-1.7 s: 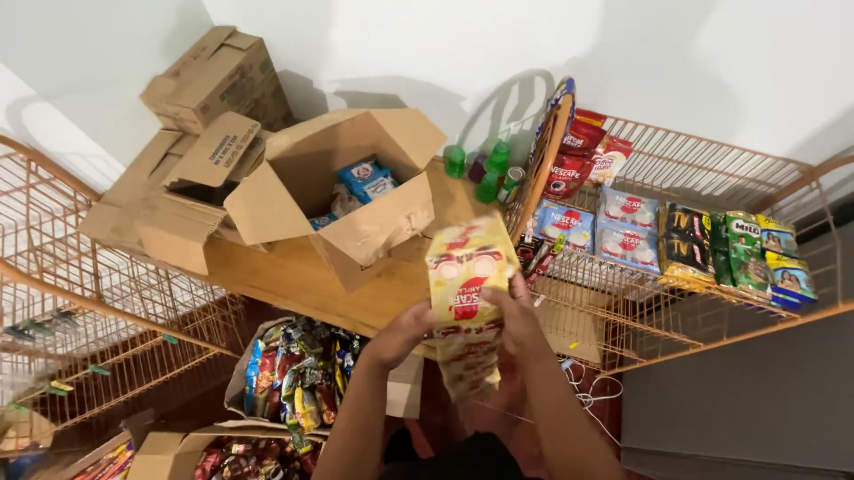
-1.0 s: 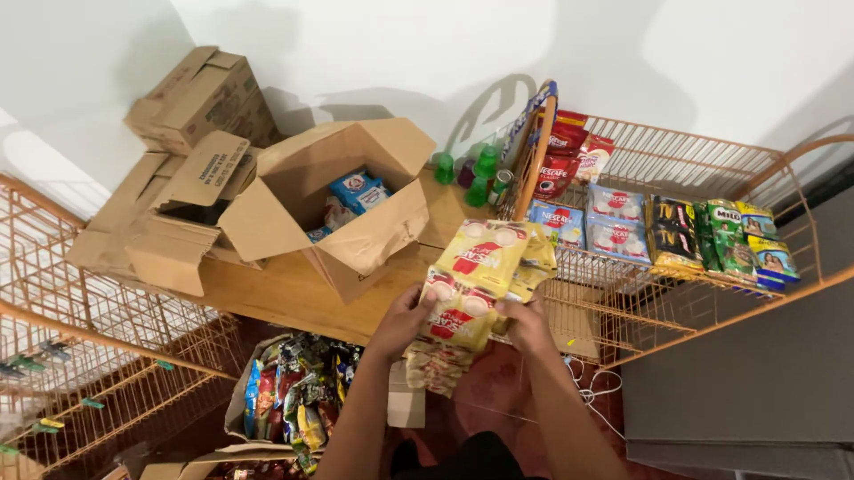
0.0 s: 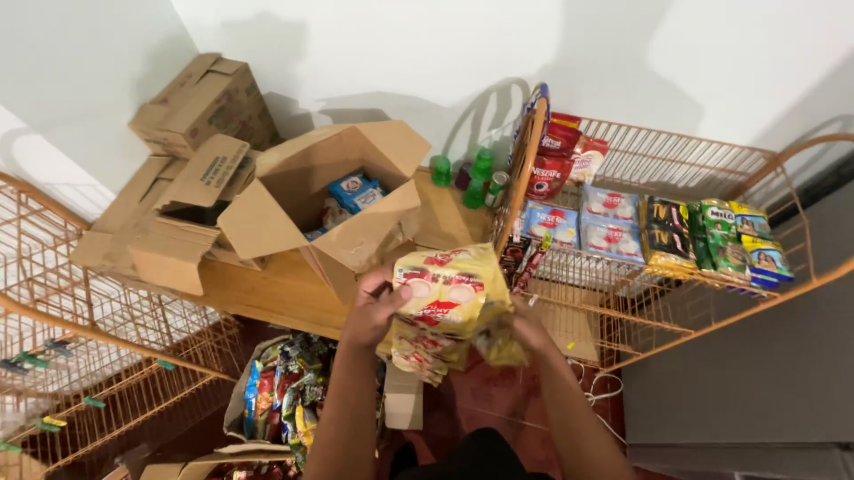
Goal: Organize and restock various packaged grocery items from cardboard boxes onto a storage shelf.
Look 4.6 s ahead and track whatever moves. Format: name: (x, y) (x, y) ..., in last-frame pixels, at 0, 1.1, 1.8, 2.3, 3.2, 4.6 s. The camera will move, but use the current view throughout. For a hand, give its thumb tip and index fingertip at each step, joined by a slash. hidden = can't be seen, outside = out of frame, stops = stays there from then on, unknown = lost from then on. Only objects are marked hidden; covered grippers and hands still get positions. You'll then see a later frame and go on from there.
yellow Nescafe sachet strip: (446, 304) (453, 289) (489, 272) (501, 294) (482, 280) (515, 268)
left hand: (412, 292)/(417, 280) (387, 248)/(399, 288) (445, 282)/(430, 261) (504, 284)/(503, 266) (460, 254)/(471, 242) (495, 314)/(503, 291)
right hand: (498, 319)/(491, 298) (487, 251)/(490, 229) (570, 267)/(553, 248) (518, 353)/(514, 381) (518, 307)/(524, 308) (546, 256)/(542, 237)

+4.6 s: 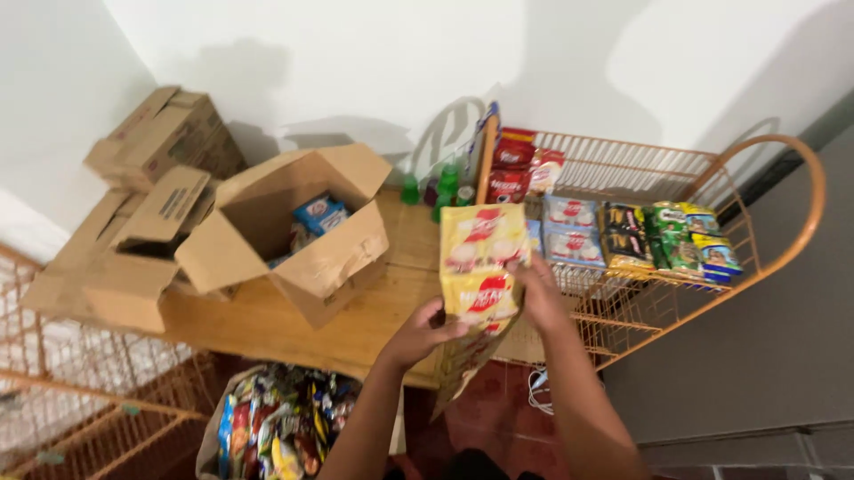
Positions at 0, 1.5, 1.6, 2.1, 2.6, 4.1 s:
yellow Nescafe sachet strip: (482, 280) (486, 298) (479, 300) (485, 335) (490, 330) (499, 284)
left hand: (465, 328)/(472, 303) (475, 290)/(485, 290) (467, 286)/(474, 286) (473, 311)/(445, 286) (474, 309)/(473, 304) (473, 323)/(476, 317)
right hand: (510, 264)/(504, 247) (531, 278)/(512, 271) (515, 301)/(507, 288) (512, 316)/(515, 280) (514, 318)/(515, 306) (521, 269)/(517, 254)

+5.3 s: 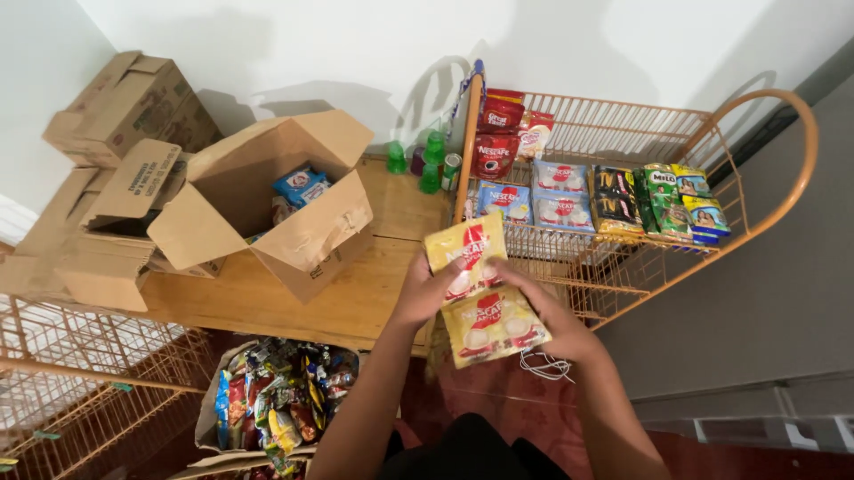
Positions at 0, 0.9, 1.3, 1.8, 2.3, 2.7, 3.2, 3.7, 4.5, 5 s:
yellow Nescafe sachet strip: (480, 291) (488, 278) (480, 256) (481, 253) (519, 216) (515, 254) (488, 292) (486, 298) (503, 315) (479, 309)
left hand: (462, 260)/(460, 243) (482, 304)/(474, 263) (472, 261)/(475, 249) (467, 244)/(450, 225) (427, 293)/(468, 343) (431, 264)/(452, 261) (442, 276)/(446, 239) (396, 260)/(452, 248) (439, 277)/(442, 247) (431, 281)/(423, 261)
right hand: (506, 342)/(490, 281) (527, 239)/(514, 245) (506, 259)/(503, 230) (490, 250)/(493, 229) (526, 214)/(531, 194) (537, 248)/(531, 233) (508, 285)/(498, 268) (513, 293)/(505, 272) (536, 307)/(519, 288) (506, 295)/(494, 283)

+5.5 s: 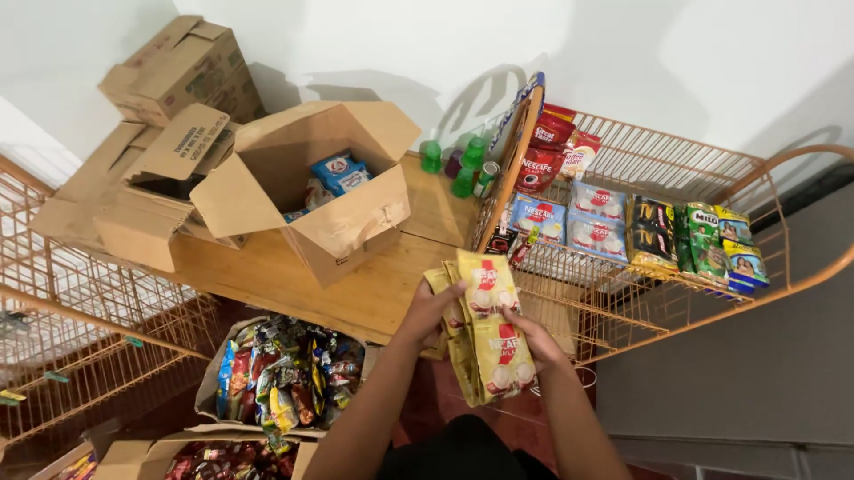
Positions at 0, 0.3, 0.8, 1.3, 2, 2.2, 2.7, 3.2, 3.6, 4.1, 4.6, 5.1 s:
yellow Nescafe sachet strip: (484, 324) (487, 331) (478, 319) (487, 305) (492, 322) (493, 324) (501, 306) (498, 322) (496, 308) (493, 305) (480, 305) (467, 300)
left hand: (463, 281)/(461, 268) (475, 286)/(463, 267) (475, 258)/(450, 259) (471, 305)/(478, 279) (472, 305)/(470, 263) (467, 305)/(473, 263) (489, 380)/(517, 349) (459, 316)/(479, 272) (475, 359)/(501, 328) (460, 368)/(485, 329) (439, 338)/(449, 294) (434, 296)/(421, 266)
right hand: (506, 308)/(484, 314) (509, 301)/(478, 312) (499, 292)/(472, 299) (508, 285)/(481, 294) (518, 289)/(476, 297) (513, 292)/(477, 300) (524, 285)/(494, 298) (518, 292)/(489, 307) (519, 285)/(488, 294) (517, 283)/(489, 294) (503, 279)/(475, 293) (497, 279)/(462, 284)

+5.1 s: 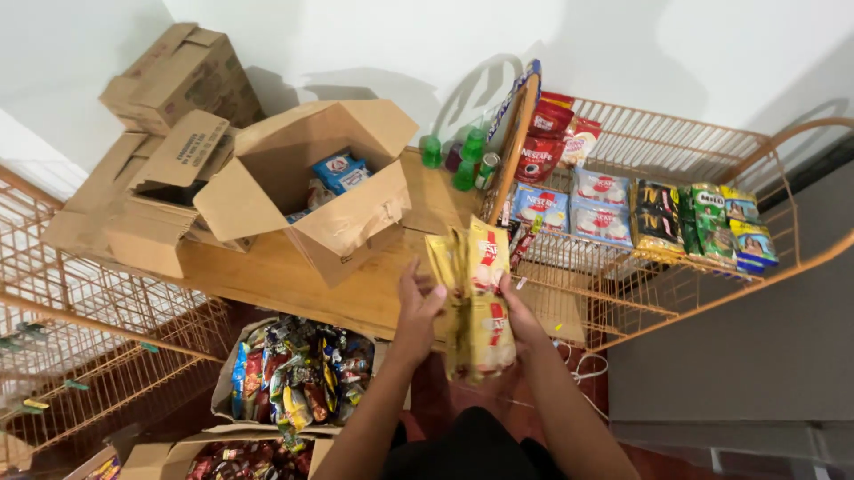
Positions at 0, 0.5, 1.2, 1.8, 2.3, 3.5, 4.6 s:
yellow Nescafe sachet strip: (476, 297) (489, 312) (578, 311) (620, 223) (601, 190) (595, 187) (613, 182)
left hand: (444, 294)/(430, 264) (487, 304)/(475, 291) (577, 297)/(562, 277) (614, 215)/(599, 197) (596, 187)/(585, 179) (585, 185)/(580, 177) (581, 257)/(574, 241)
right hand: (506, 275)/(471, 282) (513, 299)/(515, 293) (609, 294)/(597, 290) (647, 227)/(652, 209) (616, 200)/(629, 176) (601, 200)/(611, 182) (620, 252)/(604, 245)

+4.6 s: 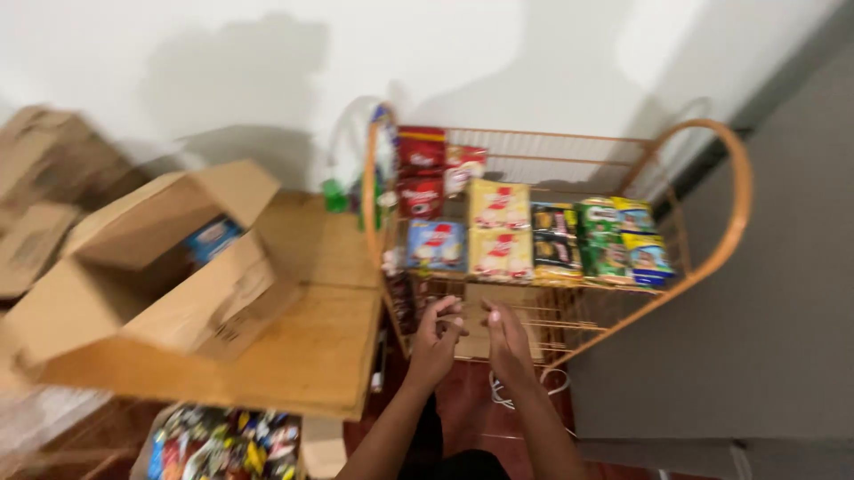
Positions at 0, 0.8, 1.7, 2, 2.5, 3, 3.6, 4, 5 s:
large open cardboard box: (163, 273) (163, 273) (193, 289) (185, 296) (198, 289) (199, 285) (202, 284) (200, 281) (138, 285)
white creamer sachet strip: hidden (174, 292) (174, 292) (174, 292) (174, 292) (174, 292) (177, 296) (157, 275) (102, 227)
left hand: (457, 322)/(452, 301) (196, 315)/(187, 299) (168, 333)/(148, 301) (109, 317)/(110, 299) (137, 319)/(143, 311) (125, 317)/(134, 311) (133, 307)/(139, 307) (130, 296)/(120, 280) (155, 285)/(128, 257)
right hand: (493, 312)/(483, 301) (338, 284)/(326, 286) (219, 301)/(224, 299) (255, 325)/(259, 322) (254, 359)/(256, 349) (208, 339)/(207, 320) (178, 308)/(181, 291) (166, 263)/(169, 248) (107, 165)/(116, 150)

